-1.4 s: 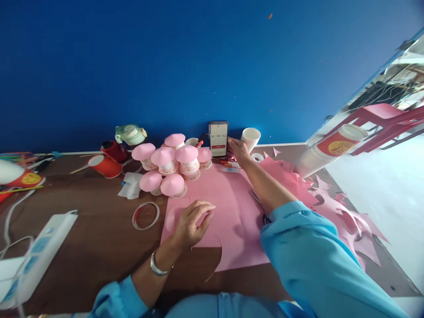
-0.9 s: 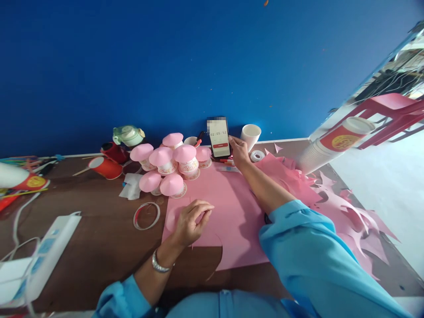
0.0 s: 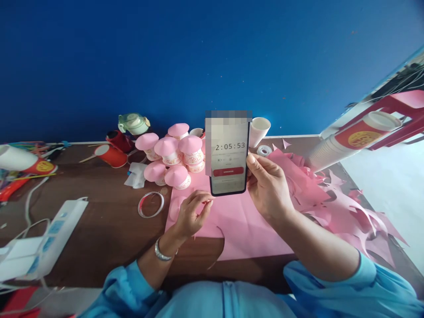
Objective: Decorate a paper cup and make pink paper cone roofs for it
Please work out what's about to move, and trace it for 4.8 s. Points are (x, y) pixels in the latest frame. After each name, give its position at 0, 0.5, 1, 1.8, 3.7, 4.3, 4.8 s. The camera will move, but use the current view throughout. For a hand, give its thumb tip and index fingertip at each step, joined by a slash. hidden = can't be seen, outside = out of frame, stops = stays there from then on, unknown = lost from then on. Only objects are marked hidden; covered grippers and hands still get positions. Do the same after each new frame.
black smartphone showing a timer: (229, 154) (230, 156) (230, 157) (233, 139) (226, 131) stops
left hand: (209, 201)/(214, 200) (210, 200)/(214, 202) (210, 199)/(214, 201) (209, 200)/(214, 199) (208, 203)/(213, 202) (175, 220)/(175, 203) (179, 222)/(181, 202)
right hand: (248, 154)/(239, 163) (250, 157)/(241, 167) (248, 157)/(240, 165) (247, 140)/(240, 141) (236, 140)/(238, 133) (241, 215)/(236, 211) (226, 229)/(219, 227)

